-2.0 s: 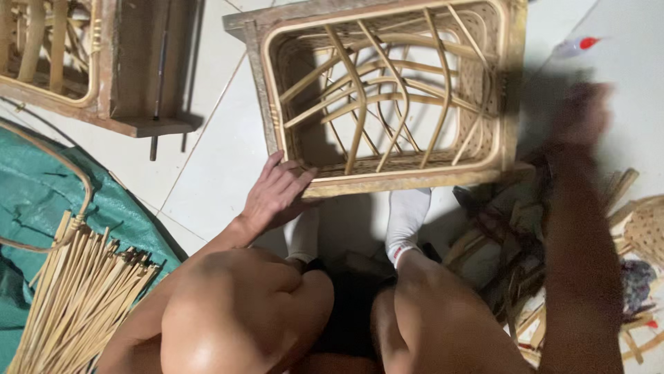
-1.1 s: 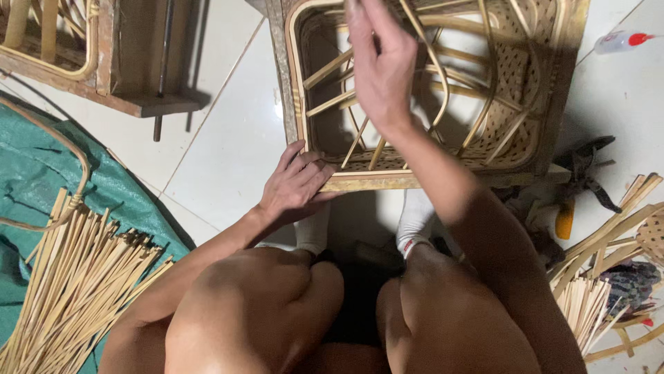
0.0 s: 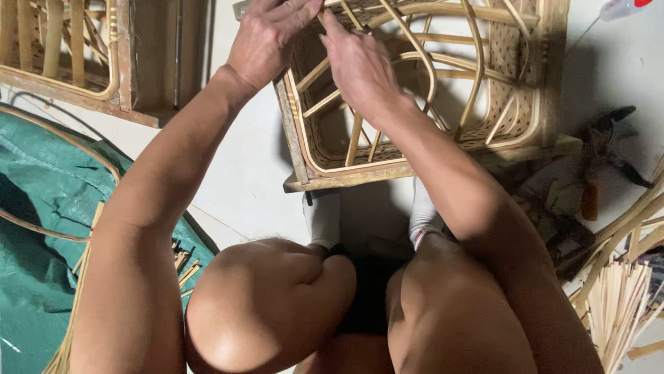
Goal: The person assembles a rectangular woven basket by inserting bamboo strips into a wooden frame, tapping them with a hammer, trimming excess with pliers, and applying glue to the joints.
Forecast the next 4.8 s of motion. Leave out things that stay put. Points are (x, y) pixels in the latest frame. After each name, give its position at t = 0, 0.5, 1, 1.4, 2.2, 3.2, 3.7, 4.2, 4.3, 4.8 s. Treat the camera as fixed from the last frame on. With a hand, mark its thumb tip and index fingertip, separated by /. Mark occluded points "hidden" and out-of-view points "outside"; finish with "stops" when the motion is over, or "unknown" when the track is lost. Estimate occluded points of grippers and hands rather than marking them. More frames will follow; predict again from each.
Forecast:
wooden mold frame with woven bamboo basket: (417, 78) (423, 108) (386, 100) (388, 89) (388, 90) (384, 89) (376, 84) (375, 43) (373, 35) (333, 34)
dark-handled hammer: hidden (590, 286) (553, 262) (589, 273) (441, 203) (493, 214) (559, 191) (594, 12) outside (507, 97)
left hand: (306, 31)/(320, 1) (301, 53)/(321, 27) (324, 195)/(339, 184) (318, 192)/(338, 176) (308, 188)/(339, 174) (307, 186)/(341, 177) (315, 189)/(333, 173) (263, 105)/(218, 59) (258, 91)/(211, 60) (280, 71)/(253, 37)
right hand: (329, 39)/(330, 16) (352, 108)/(355, 77) (512, 262)/(544, 269) (517, 259)/(538, 247) (446, 215)/(447, 208) (481, 227)/(492, 204) (545, 201)/(552, 175) (575, 22)/(592, 0) outside (495, 89)/(501, 92)

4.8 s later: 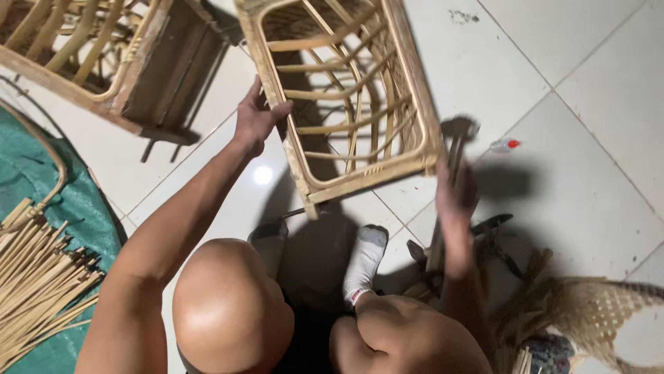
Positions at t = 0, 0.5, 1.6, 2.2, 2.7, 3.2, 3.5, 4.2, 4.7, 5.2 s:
wooden mold frame with woven bamboo basket: (337, 93) (376, 119) (375, 117) (374, 105) (378, 102) (379, 101) (380, 99) (374, 107) (375, 112) (373, 123)
dark-handled hammer: (454, 166) (463, 223) (413, 51) (312, 102) (326, 20) (326, 17) (326, 15) (325, 11) (311, 146) (420, 249)
left hand: (289, 106)/(272, 76) (301, 130)/(300, 116) (294, 168)/(289, 148) (303, 183)/(287, 148) (301, 160)/(287, 126) (302, 162)/(289, 127) (301, 162)/(288, 126) (298, 163)/(285, 127) (297, 216)/(286, 167) (310, 216)/(314, 190)
right hand: (443, 163)/(445, 168) (449, 227)/(446, 223) (422, 71)/(409, 68) (317, 117)/(310, 91) (343, 36)/(334, 29) unknown

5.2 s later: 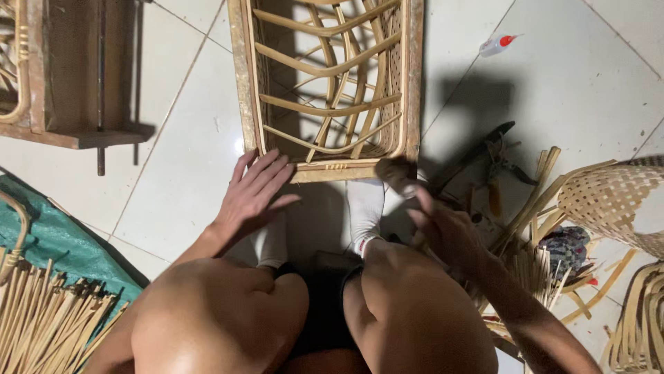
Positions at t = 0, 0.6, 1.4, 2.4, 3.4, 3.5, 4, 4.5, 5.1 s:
wooden mold frame with woven bamboo basket: (327, 68) (336, 73) (331, 46) (342, 77) (334, 70) (326, 69) (324, 59) (324, 62) (317, 64)
dark-handled hammer: (415, 193) (448, 185) outside (487, 119) (369, 150) stops
red-handled pliers: (440, 193) (440, 193) (440, 193) (440, 193) (489, 190) (478, 176) (288, 146) (272, 146) (268, 147)
left hand: (293, 192)/(286, 165) (291, 178)/(310, 163) (296, 179)/(297, 155) (270, 168)/(256, 143) (275, 176)/(257, 149) (277, 178)/(254, 147) (288, 182)/(252, 141) (286, 176)/(248, 136) (291, 174)/(247, 138)
right hand: (413, 220)/(407, 199) (418, 205)/(422, 176) outside (454, 122)/(462, 113) (474, 201)/(471, 192) (468, 193)/(462, 181) (323, 136)/(327, 122) (321, 134)/(326, 129) (305, 150)/(321, 137)

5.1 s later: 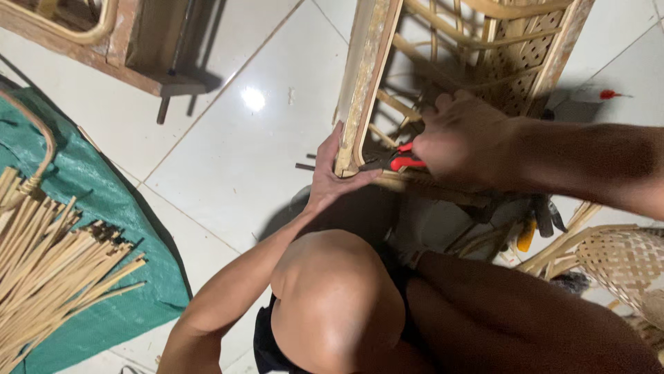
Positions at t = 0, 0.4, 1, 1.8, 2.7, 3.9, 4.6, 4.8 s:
wooden mold frame with woven bamboo basket: (462, 83) (467, 98) (446, 83) (422, 77) (422, 63) (430, 84) (409, 82) (415, 76)
red-handled pliers: (400, 159) (476, 140) (396, 113) (352, 110) (357, 113) (416, 166) (437, 180) (427, 170)
left hand: (376, 175)/(342, 123) (374, 160)/(341, 108) (301, 148)/(303, 157) (316, 124)/(313, 153) (336, 132)/(317, 153) (353, 144)/(328, 157) (366, 159)/(357, 171) (369, 158)/(358, 166)
right hand: (431, 172)/(442, 160) (506, 182)/(491, 146) (427, 150)/(423, 145) (376, 132)/(394, 132) (390, 130)/(405, 112) (448, 201)/(448, 179) (469, 211)/(467, 190) (461, 195)/(459, 184)

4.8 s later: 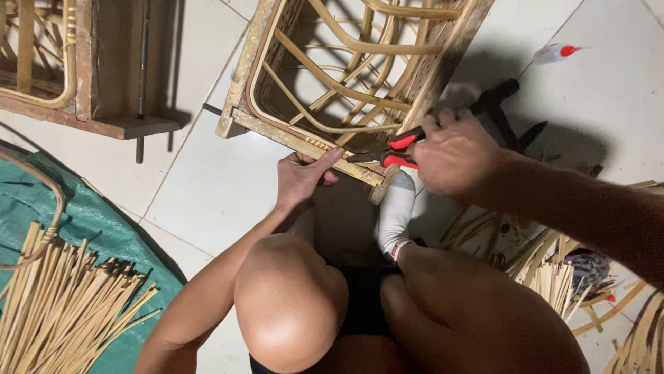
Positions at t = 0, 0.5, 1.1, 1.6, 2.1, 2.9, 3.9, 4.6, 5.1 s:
wooden mold frame with woven bamboo basket: (353, 62) (351, 65) (369, 76) (358, 74) (361, 73) (365, 72) (367, 54) (379, 69) (378, 73)
dark-handled hammer: (503, 123) (503, 123) (503, 123) (503, 123) (503, 123) (536, 99) outside outside (486, 91)
red-handled pliers: (392, 152) (390, 153) (470, 231) (449, 185) (441, 176) stops
left hand: (335, 152)/(329, 164) (337, 148)/(335, 157) (268, 100)/(251, 96) (276, 123)/(251, 110) (271, 124)/(253, 109) (279, 125)/(257, 112) (283, 117)/(261, 102) (314, 187)/(305, 156) (311, 182)/(304, 154)
right hand: (432, 168)/(429, 159) (435, 169)/(439, 154) (458, 226)/(462, 215) (454, 231)/(460, 224) (449, 234)/(459, 228) (522, 123)/(519, 112) outside outside (488, 106)/(490, 85)

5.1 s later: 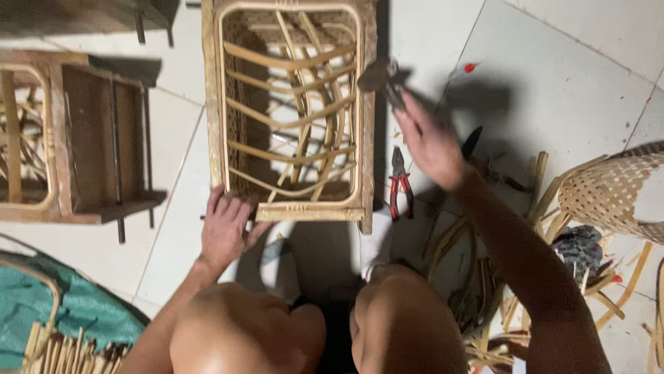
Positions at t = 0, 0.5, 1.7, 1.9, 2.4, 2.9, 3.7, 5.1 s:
dark-handled hammer: (397, 99) (430, 168) (431, 178) stops
small glue bottle with red cap: (463, 73) (463, 73) (419, 40) (335, 23) (296, 3) outside outside outside
right hand: (402, 111)/(400, 93) (428, 186)/(433, 170) (407, 59)/(426, 35) (341, 43)/(344, 17) (307, 21)/outside (303, 7)/outside outside (359, 8)/outside

